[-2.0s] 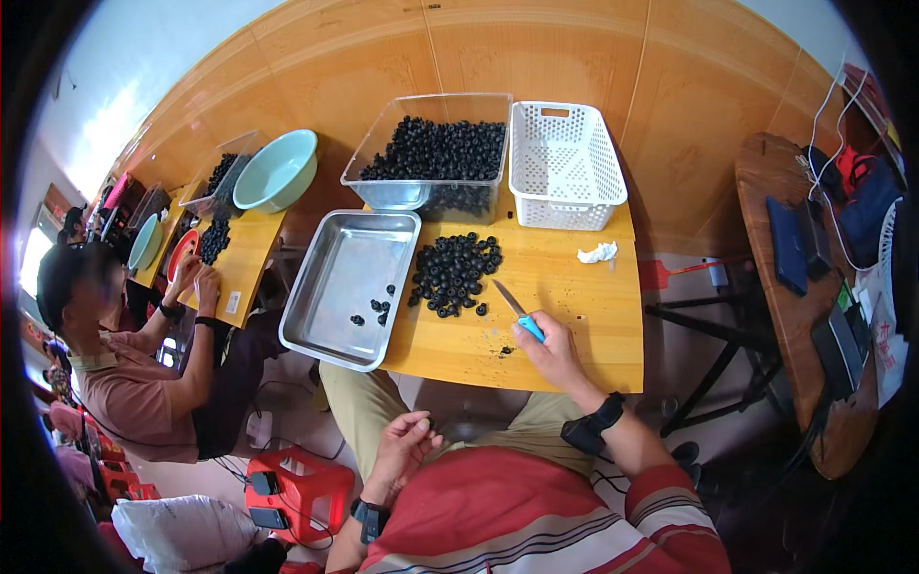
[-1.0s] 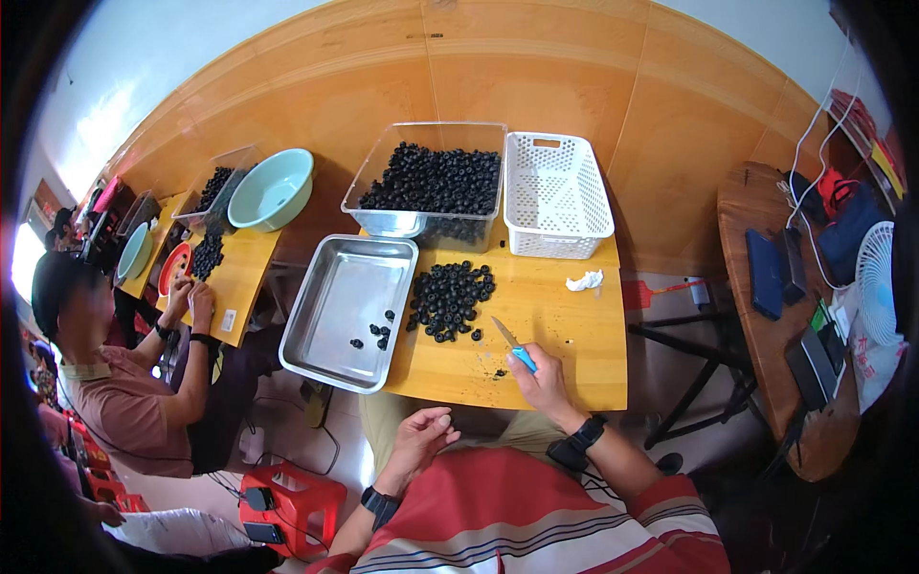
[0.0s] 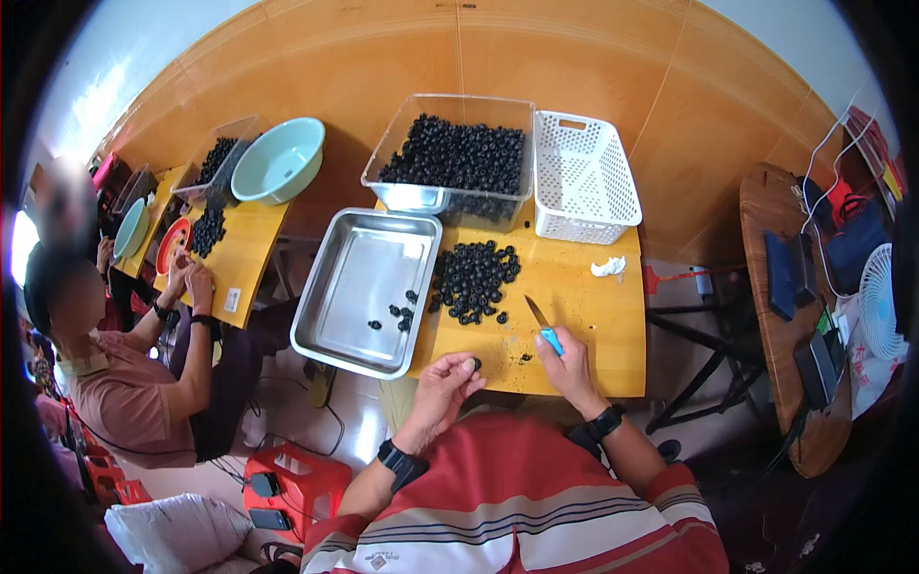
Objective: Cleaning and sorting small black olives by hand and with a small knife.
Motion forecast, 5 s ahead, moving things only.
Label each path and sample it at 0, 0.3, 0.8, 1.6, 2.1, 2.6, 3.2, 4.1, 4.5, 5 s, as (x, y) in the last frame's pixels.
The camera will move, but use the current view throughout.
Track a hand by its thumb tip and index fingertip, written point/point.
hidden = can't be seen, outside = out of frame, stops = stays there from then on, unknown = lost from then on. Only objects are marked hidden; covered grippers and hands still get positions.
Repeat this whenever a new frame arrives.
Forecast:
small knife with blue handle: (546, 329) (523, 334) (496, 363) (520, 340) (483, 383) (588, 193) (593, 321) (555, 346) (535, 358) (523, 367)
small black olive: (477, 363) (475, 351) (465, 348) (448, 380) (522, 276) (570, 203) (577, 172) stops
small black olive: (501, 317) (501, 317) (501, 317) (501, 317) (501, 317) (501, 317) hidden hidden (490, 335) (495, 344)
left hand: (466, 364)/(470, 356) (463, 350)/(471, 344) (450, 351)/(461, 339) (440, 377)/(450, 371) (466, 385)/(474, 373) (490, 354)/(487, 338) (498, 327)/(498, 320) (491, 334)/(491, 324) (480, 340)/(485, 327) (481, 352)/(487, 337)
right hand: (539, 339)/(544, 343) (528, 341)/(525, 339) (495, 376)/(501, 355) (515, 353)/(523, 337) (475, 397)/(475, 378) (577, 200)/(594, 186) (580, 330)/(585, 320) (547, 358)/(548, 351) (536, 371)/(536, 354) (522, 378)/(528, 357)

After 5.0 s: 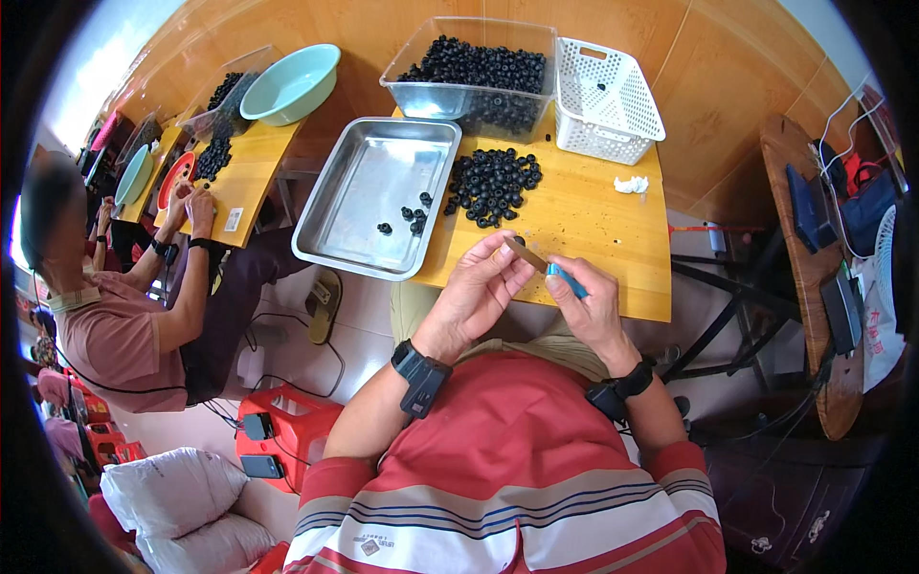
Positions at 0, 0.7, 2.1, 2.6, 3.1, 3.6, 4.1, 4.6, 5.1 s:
small knife with blue handle: (549, 268) (554, 274) (631, 94) (589, 228) (585, 254) (555, 263) (540, 270) (539, 275) (548, 266)
small black olive: (518, 241) (523, 250) (616, 94) (603, 94) stops
small black olive: hidden hidden hidden hidden (521, 229) (510, 238) (514, 243) (512, 250) (516, 265)
left hand: (503, 249)/(510, 234) (507, 258)/(517, 243) (512, 264)/(507, 253) (508, 225)/(506, 215) (519, 238)/(521, 220) (502, 241)/(505, 229) (498, 250)/(506, 241) (495, 257)/(506, 247) (498, 264)/(510, 255)
right hand: (549, 278)/(553, 260) (553, 286)/(560, 262) (611, 108)/(626, 100) (581, 234)/(590, 221) (575, 262)/(580, 249) (547, 275)/(553, 260) (541, 282)/(544, 265) (539, 286)/(546, 264) (547, 278)/(547, 260)

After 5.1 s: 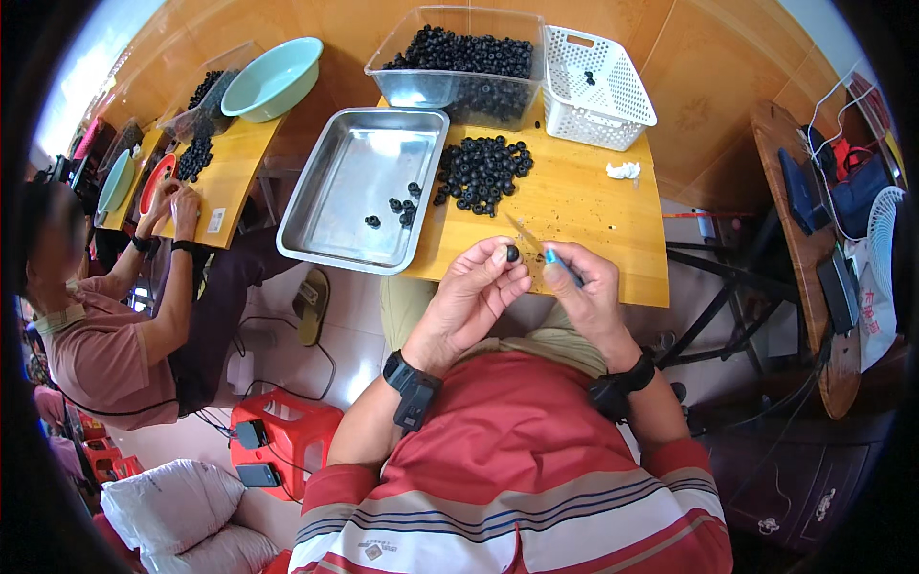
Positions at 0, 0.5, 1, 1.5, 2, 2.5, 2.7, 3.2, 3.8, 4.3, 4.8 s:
small knife with blue handle: (546, 254) (540, 247) (534, 249) (624, 78) (621, 204) (605, 228) (592, 236) (558, 248) (531, 253) (533, 254) (538, 250)
small black olive: (511, 254) (543, 198) (574, 139) (603, 84) stops
left hand: (494, 253)/(506, 244) (510, 272)/(514, 261) (507, 266)/(511, 259) (493, 236)/(489, 216) (492, 220)/(489, 213) (489, 227)/(492, 216) (494, 232)/(494, 219) (490, 225)/(496, 216) (483, 227)/(494, 218) (487, 234)/(496, 224) (481, 244)/(492, 235)
right hand: (546, 266)/(543, 248) (522, 270)/(517, 267) (522, 272)/(520, 267) (610, 86)/(623, 84) (605, 211)/(608, 204) (589, 241)/(590, 233) (578, 247)/(579, 240) (547, 262)/(547, 255) (533, 264)/(533, 251) (532, 267)/(538, 247) (540, 260)/(545, 241)

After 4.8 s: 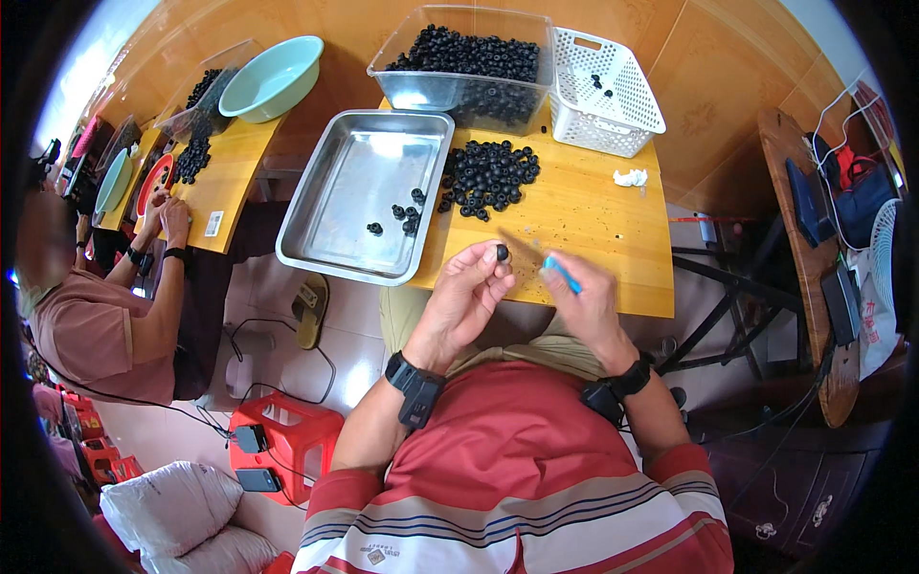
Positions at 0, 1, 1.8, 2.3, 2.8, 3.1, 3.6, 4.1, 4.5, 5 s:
small knife with blue handle: (546, 261) (535, 276) (627, 82) (600, 209) (599, 251) (571, 257) (559, 262) (550, 266) (553, 270) (569, 258)
small black olive: (501, 253) (505, 257) (620, 85) (609, 92) stops
small black olive: hidden hidden hidden hidden (524, 214) (525, 229) (519, 236) (518, 236) (520, 242) (513, 255)
left hand: (488, 255)/(499, 245) (491, 266)/(499, 251) (507, 258)/(500, 247) (518, 204)/(519, 189) (519, 224)/(520, 210) (522, 234)/(521, 220) (507, 238)/(509, 224) (504, 244)/(508, 232) (504, 251)/(514, 238) (500, 257)/(508, 249)
right hand: (547, 271)/(553, 252) (530, 291)/(536, 263) (611, 94)/(627, 88) (589, 212)/(598, 201) (589, 258)/(592, 245) (562, 265)/(565, 252) (550, 273)/(555, 259) (551, 278)/(552, 258) (552, 281)/(555, 260) (569, 269)/(575, 250)

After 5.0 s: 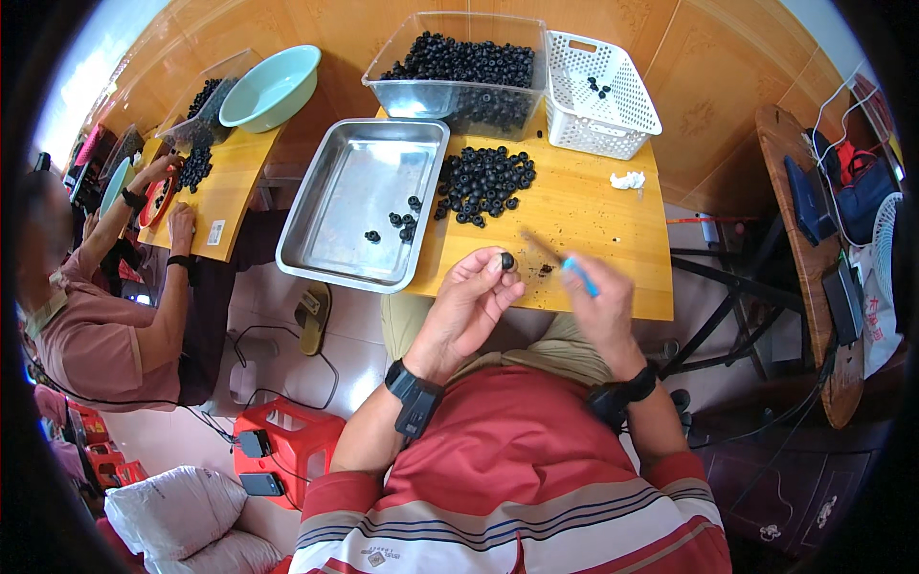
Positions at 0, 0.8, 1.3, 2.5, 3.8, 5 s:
small knife with blue handle: (564, 263) (548, 268) (589, 186) (604, 250) (544, 273) (549, 248)
small black olive: (507, 261) (526, 293) hidden (603, 101) stops
small black olive: hidden hidden hidden hidden (490, 245) (494, 263)
left hand: (494, 264)/(502, 255) (511, 291)/(518, 284) (502, 278)/(502, 273) (485, 242)/(478, 232) (477, 247)/(481, 237) (482, 269)/(488, 255)
right hand: (564, 274)/(571, 255) (533, 291)/(524, 287) (572, 190)/(577, 191) (591, 261)/(593, 252) (540, 285)/(543, 275) (548, 257)/(545, 244)

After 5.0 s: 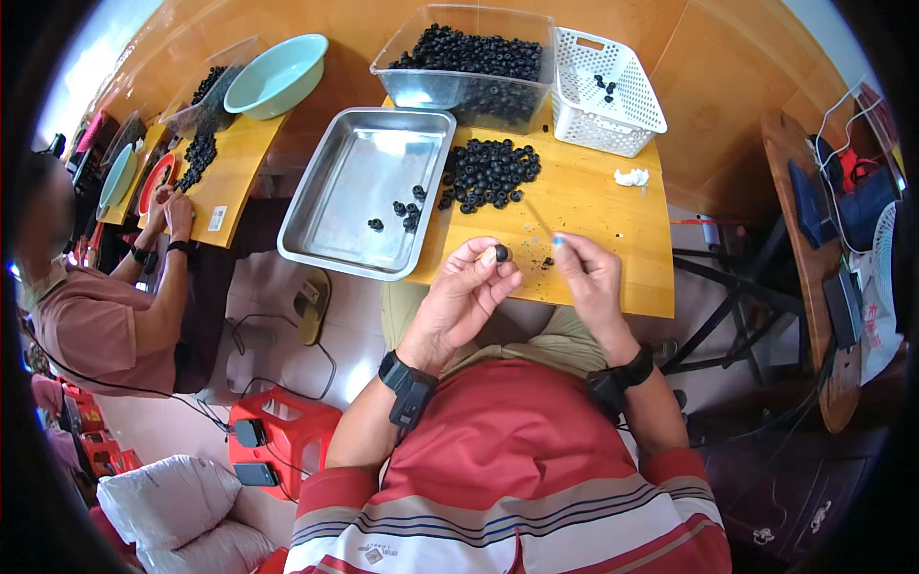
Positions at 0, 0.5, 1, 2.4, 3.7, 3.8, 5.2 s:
small knife with blue handle: (554, 240) (525, 266) (640, 81) (588, 242) (544, 257) (544, 258) (548, 265)
small black olive: (500, 253) (518, 267) (630, 79) (594, 79) stops
left hand: (487, 257)/(494, 244) (504, 269)/(506, 261) (506, 260)/(504, 254) (528, 238)/(529, 226) (498, 237)/(504, 232) (499, 237)/(505, 232) (499, 246)/(508, 237)
right hand: (554, 249)/(550, 236) (517, 280)/(516, 261) (626, 84)/(644, 72) (579, 250)/(587, 235) (544, 267)/(549, 249) (544, 267)/(549, 249) (546, 276)/(556, 252)

